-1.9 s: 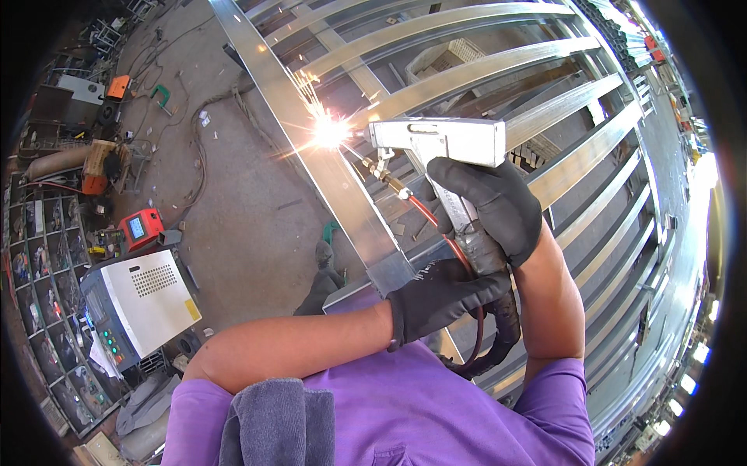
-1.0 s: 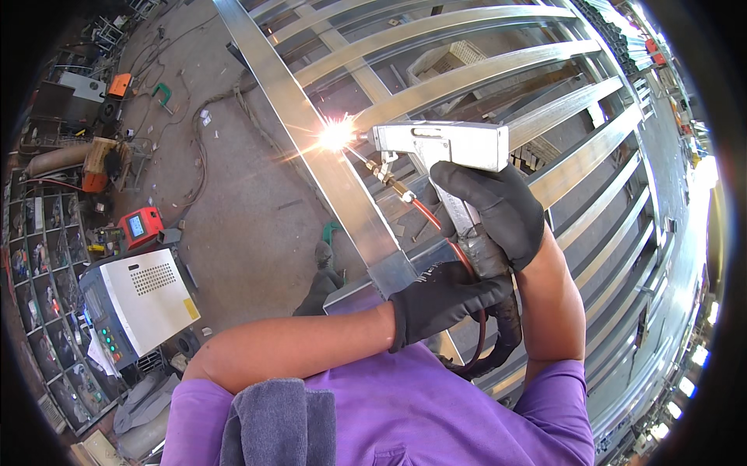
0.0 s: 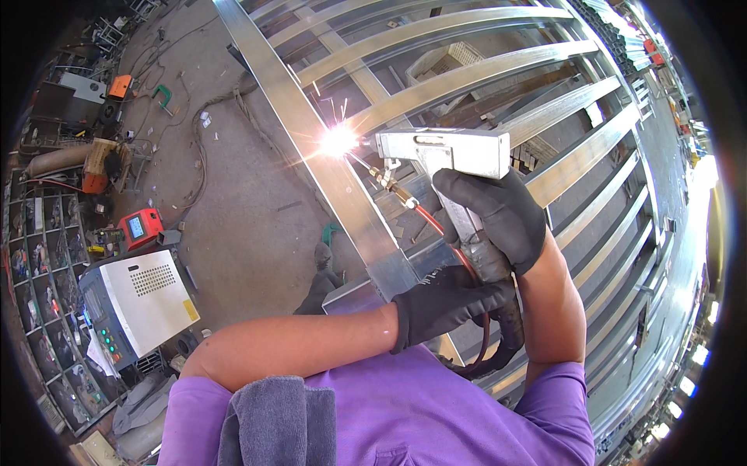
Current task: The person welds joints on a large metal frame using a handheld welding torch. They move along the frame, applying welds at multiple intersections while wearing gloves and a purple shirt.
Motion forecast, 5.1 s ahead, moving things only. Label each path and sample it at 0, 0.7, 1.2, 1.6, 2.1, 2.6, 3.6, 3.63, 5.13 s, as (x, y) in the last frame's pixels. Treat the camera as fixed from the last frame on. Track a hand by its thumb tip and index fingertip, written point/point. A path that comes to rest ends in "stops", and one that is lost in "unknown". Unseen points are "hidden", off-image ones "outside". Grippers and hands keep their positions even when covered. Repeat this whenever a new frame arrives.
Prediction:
handheld laser welding torch: (446, 160) (471, 143) (453, 154) (450, 151) (476, 152) (503, 259) (422, 290) (416, 300) (316, 304)
left hand: (512, 293)/(505, 307) (514, 305)/(514, 304) (504, 302)/(507, 301) (503, 299)/(506, 303) (509, 316)/(510, 314) (431, 411)/(430, 412) (265, 357)/(262, 358) (257, 350)/(255, 352) (188, 291)/(193, 296)
right hand: (446, 177)/(431, 168) (472, 170)/(455, 150) (453, 173)/(436, 162) (454, 172)/(434, 160) (477, 176)/(459, 167) (456, 308)/(455, 287) (348, 288)/(385, 282) (341, 288)/(375, 284) (282, 267)/(307, 293)

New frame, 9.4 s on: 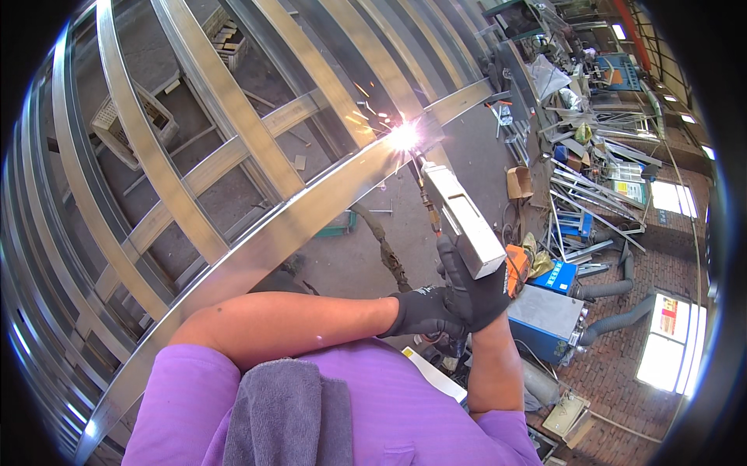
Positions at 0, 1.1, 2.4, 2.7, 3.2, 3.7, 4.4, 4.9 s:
handheld laser welding torch: (459, 219) (461, 223) (463, 232) (464, 234) (464, 239) (459, 225) stops
left hand: (459, 333)/(459, 332) (460, 338)/(462, 336) (457, 345)/(453, 344) (457, 349)/(458, 348) (456, 352)/(460, 352) (466, 336)/(462, 325) (455, 334)/(450, 331) (454, 335)/(452, 332)
right hand: (444, 250)/(451, 228) (447, 258)/(440, 233) (444, 260)/(450, 243) (448, 267)/(448, 243) (451, 277)/(444, 247) (441, 253)/(450, 238) (437, 245)/(447, 233) (436, 247)/(452, 225)

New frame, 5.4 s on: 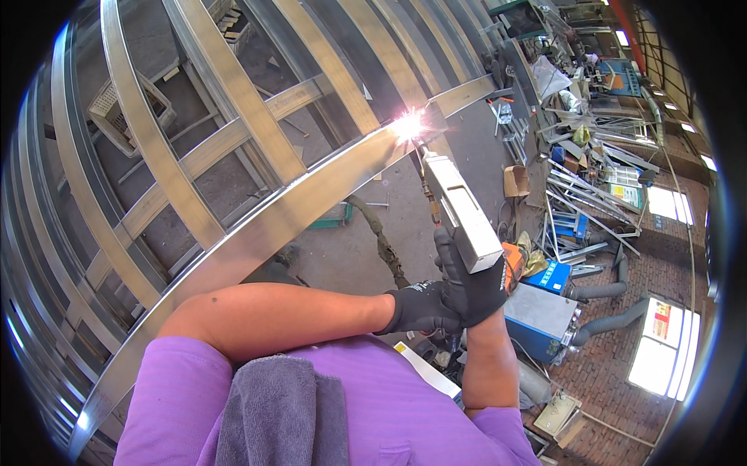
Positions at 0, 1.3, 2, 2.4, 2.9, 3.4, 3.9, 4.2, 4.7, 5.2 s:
handheld laser welding torch: (456, 212) (459, 217) (459, 222) (459, 225) (459, 226) (459, 229) (459, 230) (473, 250) (453, 237) (453, 233)
left hand: (452, 328)/(447, 327) (455, 334)/(454, 333) (456, 337)/(452, 337) (453, 340)/(452, 340) (454, 341)/(450, 339) (452, 342)/(450, 343) (449, 349)/(452, 349) (450, 360)/(447, 363) (442, 346)/(441, 347) (442, 344)/(445, 344)
right hand: (437, 239)/(452, 216) (441, 243)/(453, 224) (441, 246)/(453, 227) (442, 250)/(453, 234) (440, 251)/(454, 231) (442, 254)/(452, 242) (439, 255)/(451, 239) (450, 273)/(463, 252) (435, 268)/(454, 233) (435, 262)/(453, 232)

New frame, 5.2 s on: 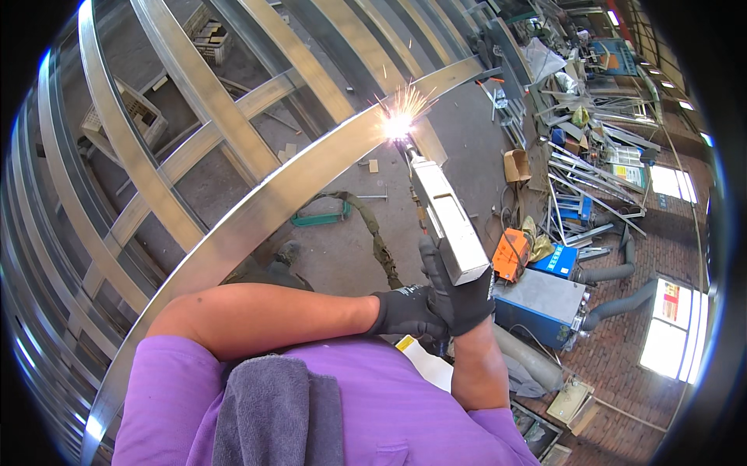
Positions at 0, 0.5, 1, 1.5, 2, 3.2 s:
left hand: (439, 338)/(443, 337) (439, 338)/(439, 338) (441, 338)/(441, 340) (444, 328)/(444, 330) (445, 323)/(442, 326) (440, 334)/(440, 337)
right hand: (426, 252)/(444, 218) (426, 249)/(434, 236) (425, 254)/(444, 222) (425, 235)/(437, 213) (422, 240)/(440, 206) (425, 251)/(443, 220)

